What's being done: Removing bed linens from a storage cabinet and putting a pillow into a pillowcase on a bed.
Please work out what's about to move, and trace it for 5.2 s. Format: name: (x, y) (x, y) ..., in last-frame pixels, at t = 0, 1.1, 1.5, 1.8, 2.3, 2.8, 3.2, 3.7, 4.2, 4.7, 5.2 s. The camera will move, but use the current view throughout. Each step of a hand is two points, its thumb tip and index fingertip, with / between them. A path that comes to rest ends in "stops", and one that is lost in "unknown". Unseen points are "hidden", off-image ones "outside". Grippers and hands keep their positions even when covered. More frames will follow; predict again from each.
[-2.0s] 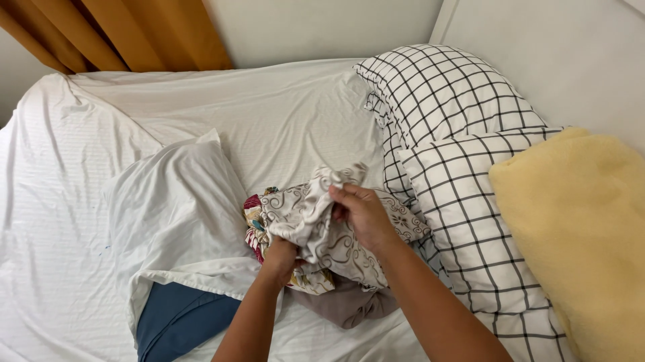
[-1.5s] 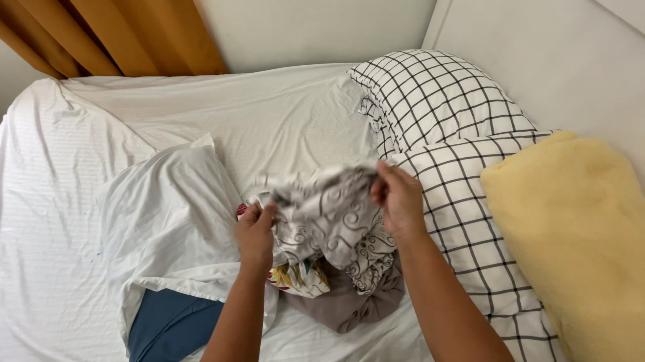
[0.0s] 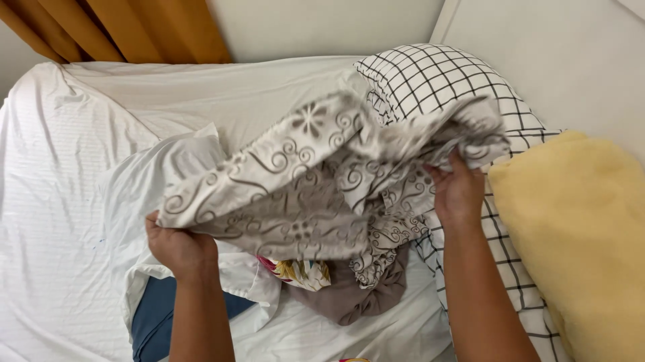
white pillowcase with brown swirl pattern: (317, 181) outside outside hidden hidden hidden outside outside outside outside outside
plain white pillowcase: (156, 201) (156, 201) (156, 201) (156, 201) (156, 201) (156, 201) (156, 201) (155, 200) (161, 194) (106, 181) (71, 221)
blue pillow: (166, 312) (166, 312) (166, 312) (166, 312) (166, 312) (166, 312) (166, 312) (166, 312) (166, 312) (62, 262) (109, 279)
left hand: (167, 205)/(162, 210) (266, 272)/(269, 251) (220, 277)/(220, 258) (209, 319)/(217, 296) outside outside outside/(172, 336) (149, 285)/(162, 259) (146, 283)/(150, 279) (74, 212)/(41, 214) (50, 235)/(14, 232)
right hand: (454, 151)/(449, 146) (309, 302)/(312, 268) (266, 321)/(286, 277) (205, 351)/(248, 286) (257, 358)/(259, 318) outside outside (249, 350)/(247, 348) (213, 339)/(236, 334) (136, 325)/(164, 308) (172, 313)/(182, 305)

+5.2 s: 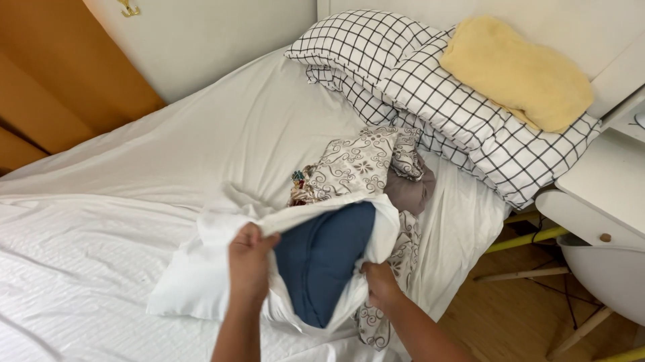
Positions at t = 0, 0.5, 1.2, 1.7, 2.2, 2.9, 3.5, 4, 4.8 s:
plain white pillowcase: (217, 266) (235, 265) (220, 257) (221, 258) (223, 271) (249, 284) (249, 285) (256, 281) (261, 279)
blue pillow: (319, 256) (336, 247) (301, 270) (305, 266) (323, 268) (339, 292) (328, 319) (350, 309) (339, 287)
left hand: (277, 236)/(256, 246) (321, 280)/(314, 236) (274, 286)/(277, 273) (283, 277)/(280, 262) (307, 282)/(307, 272) (327, 302)/(325, 292) (337, 268)/(340, 249) (345, 211)/(344, 204) (317, 222)/(326, 189)
right hand: (359, 264)/(351, 263) (359, 276)/(356, 260) (378, 233)/(392, 221) (361, 241)/(380, 216) (326, 278)/(335, 268) (332, 244)/(361, 216) (322, 257)/(333, 220) (340, 281)/(339, 243) (315, 261)/(346, 221)

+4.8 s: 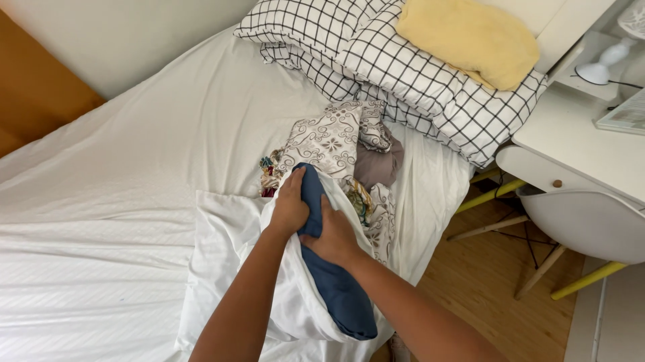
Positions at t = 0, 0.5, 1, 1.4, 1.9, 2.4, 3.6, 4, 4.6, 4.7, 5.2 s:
plain white pillowcase: (247, 266) (259, 260) (271, 268) (267, 271) (269, 276) (276, 279) (252, 277) (244, 270) (250, 278) (249, 276) (246, 256)
blue pillow: (329, 261) (323, 248) (326, 247) (326, 258) (330, 267) (337, 257) (330, 220) (322, 197) (348, 226) (353, 227) (351, 244)
left hand: (298, 201)/(303, 167) (282, 197)/(288, 170) (288, 184)/(304, 167) (293, 187)/(306, 174) (305, 197)/(327, 186) (299, 207)/(299, 207) (303, 273)/(300, 247) (290, 261)/(277, 276) (326, 248)/(321, 218) (326, 251)/(320, 218) (286, 268)/(286, 246)
right hand: (301, 240)/(327, 196) (304, 261)/(318, 195) (323, 261)/(311, 211) (324, 275)/(316, 223) (332, 287)/(321, 250) (342, 278)/(335, 247) (348, 239)/(348, 239) (357, 187)/(347, 188) (364, 222)/(364, 211) (363, 215)/(373, 207) (348, 206)/(394, 185)

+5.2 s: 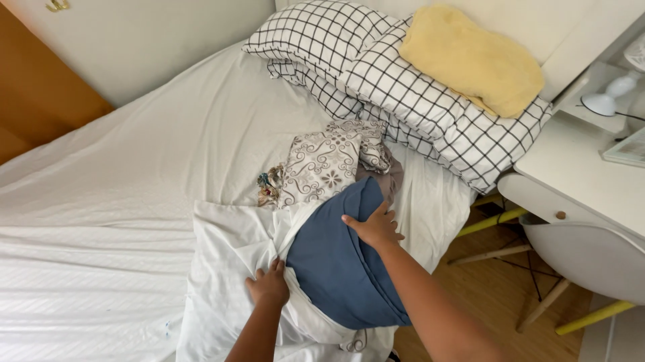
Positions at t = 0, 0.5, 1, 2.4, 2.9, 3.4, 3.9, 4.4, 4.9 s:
plain white pillowcase: (237, 266) (237, 262) (186, 267) (203, 296) (218, 283) (237, 290) (244, 276) (244, 261) (272, 270)
blue pillow: (345, 259) (335, 258) (315, 238) (374, 234) (383, 239) (352, 269) (355, 246) (370, 219) (369, 206)
left hand: (277, 281)/(279, 259) (283, 263)/(272, 254) (221, 221)/(224, 195) (239, 251)/(239, 233) (242, 243)/(234, 214) (303, 302)/(299, 292) (316, 327)/(324, 309) (296, 213)/(305, 204) (274, 209)/(277, 205)
right hand: (342, 220)/(389, 202) (340, 224)/(348, 209) (361, 243)/(358, 212) (331, 242)/(322, 235) (339, 243)/(336, 221) (329, 201)/(323, 201) (335, 274)/(324, 249) (350, 268)/(337, 224) (363, 232)/(354, 224)

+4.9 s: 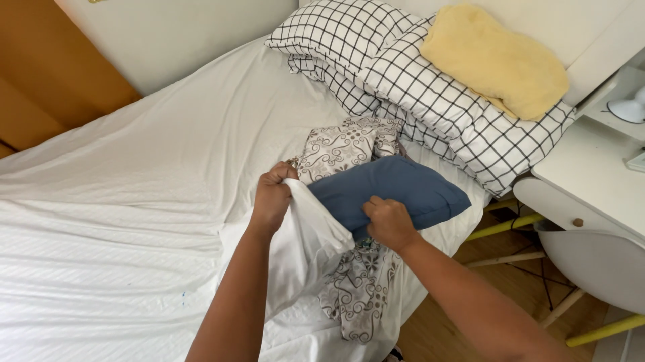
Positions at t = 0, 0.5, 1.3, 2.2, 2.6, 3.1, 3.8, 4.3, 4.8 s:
plain white pillowcase: (287, 246) (253, 254) (266, 256) (276, 259) (278, 264) (277, 282) (270, 279) (257, 270) (257, 270)
blue pillow: (383, 196) (394, 215) (363, 226) (368, 212) (368, 219) (362, 226) (368, 231) (379, 209) (389, 216)
left hand: (292, 191)/(295, 186) (338, 226)/(331, 185) (229, 221)/(236, 218) (248, 227)/(246, 209) (236, 228)/(237, 219) (253, 242)/(244, 238) (236, 252)/(237, 232) (322, 239)/(280, 178) (321, 238)/(301, 206)
right hand: (375, 219)/(367, 212) (337, 179)/(340, 180) (393, 186)/(392, 185) (289, 219)/(286, 215) (301, 237)/(297, 222) (291, 270)/(285, 213) (337, 243)/(334, 207) (388, 207)/(389, 175) (400, 248)/(400, 185)

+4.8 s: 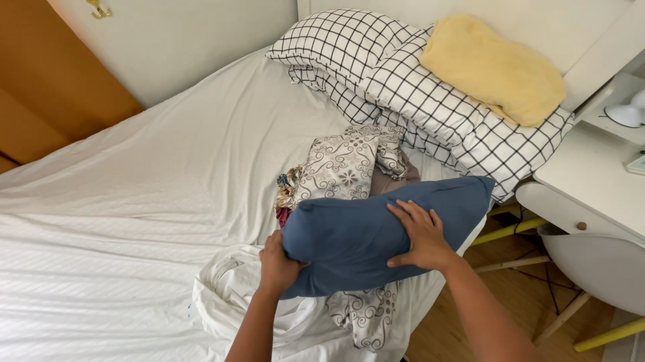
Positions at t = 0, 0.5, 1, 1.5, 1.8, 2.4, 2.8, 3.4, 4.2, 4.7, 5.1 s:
blue pillow: (378, 236) (382, 225) (385, 168) (368, 122) (354, 148) (323, 147) (319, 150) (321, 145) (328, 136) stops
left hand: (309, 261)/(288, 228) (314, 247)/(299, 219) (328, 198)/(291, 195) (341, 174)/(316, 170) (326, 161)/(304, 162) (369, 180)/(348, 153) (357, 182)/(355, 156) (353, 180)/(350, 158) (362, 200)/(354, 171) (372, 205)/(358, 183) (374, 196)/(371, 167)
right hand: (390, 270)/(388, 205) (403, 227)/(390, 200) (411, 170)/(413, 149) (409, 81)/(403, 83) (375, 82)/(370, 89) (356, 162)/(348, 144) (369, 170)/(367, 145) (370, 180)/(371, 155) (376, 186)/(371, 185) (382, 183)/(380, 179) (369, 176)/(373, 179)

